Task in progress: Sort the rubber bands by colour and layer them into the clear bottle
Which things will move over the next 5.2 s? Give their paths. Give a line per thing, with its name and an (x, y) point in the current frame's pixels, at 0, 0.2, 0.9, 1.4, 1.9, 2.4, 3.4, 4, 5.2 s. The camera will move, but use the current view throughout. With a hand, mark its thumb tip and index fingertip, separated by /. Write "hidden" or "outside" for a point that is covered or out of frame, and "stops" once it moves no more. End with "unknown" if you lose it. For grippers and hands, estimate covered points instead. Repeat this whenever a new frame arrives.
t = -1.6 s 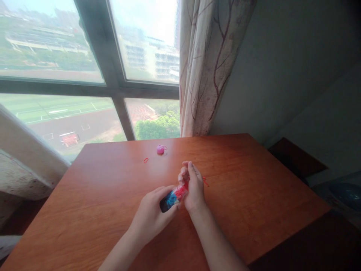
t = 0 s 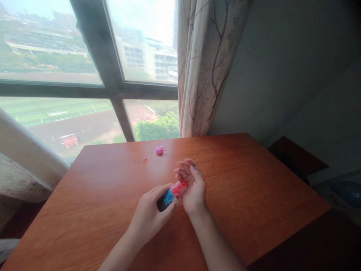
small cluster of red rubber bands: (205, 182) (205, 182) (205, 182) (205, 182) (205, 182) (205, 182) (205, 182) (202, 179) (191, 177)
left hand: (175, 201)/(178, 187) (174, 200)/(178, 187) (173, 201)/(176, 187) (175, 202)/(179, 187) (169, 201)/(176, 187) (176, 199)/(178, 183) (172, 197)/(172, 179) (174, 198)/(174, 181) (175, 199)/(177, 184)
right hand: (190, 167)/(188, 162) (187, 167)/(190, 155) (179, 184)/(178, 166) (187, 167)/(178, 169) (169, 182)/(162, 168) (197, 160)/(174, 153) (166, 187)/(165, 185) (207, 182)/(204, 185) (195, 177)/(194, 180)

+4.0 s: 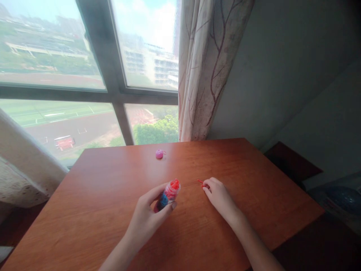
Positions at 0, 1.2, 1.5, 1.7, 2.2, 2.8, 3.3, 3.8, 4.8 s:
small cluster of red rubber bands: (201, 183) (191, 181) (181, 187) (180, 191) hidden hidden hidden hidden hidden
left hand: (174, 202)/(174, 185) (175, 203)/(177, 188) (175, 203)/(179, 190) (175, 203)/(178, 189) (174, 206)/(180, 191) (174, 201)/(173, 184) (172, 197)/(170, 183) (173, 201)/(173, 185) (175, 203)/(179, 189)
right hand: (206, 186)/(203, 189) (195, 181)/(193, 184) (184, 189)/(184, 190) (184, 192)/(181, 195) (185, 196)/(186, 195) (189, 180)/(184, 179) (183, 181)/(180, 183) (184, 179)/(182, 179) (182, 190)/(182, 190)

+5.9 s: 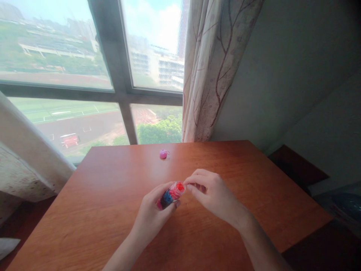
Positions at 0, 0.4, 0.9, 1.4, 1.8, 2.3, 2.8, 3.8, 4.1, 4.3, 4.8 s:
clear bottle of coloured rubber bands: (169, 196) (169, 197) (167, 196) (167, 195) (169, 198) (169, 197) (168, 197) (168, 197) (173, 203) (172, 200) (169, 198)
pink bottle cap: (164, 155) (164, 155) (164, 155) (164, 179) (186, 176) (188, 176) (186, 177) (181, 181) (188, 185) (186, 185) (180, 181)
right hand: (190, 187)/(183, 190) (191, 188)/(182, 189) (166, 161)/(165, 150) (164, 182)/(161, 175) (191, 170)/(180, 171) (191, 173)/(184, 172) (185, 180)/(182, 171) (178, 185)/(179, 176) (179, 183)/(177, 176) (191, 176)/(178, 170) (177, 185)/(176, 171)

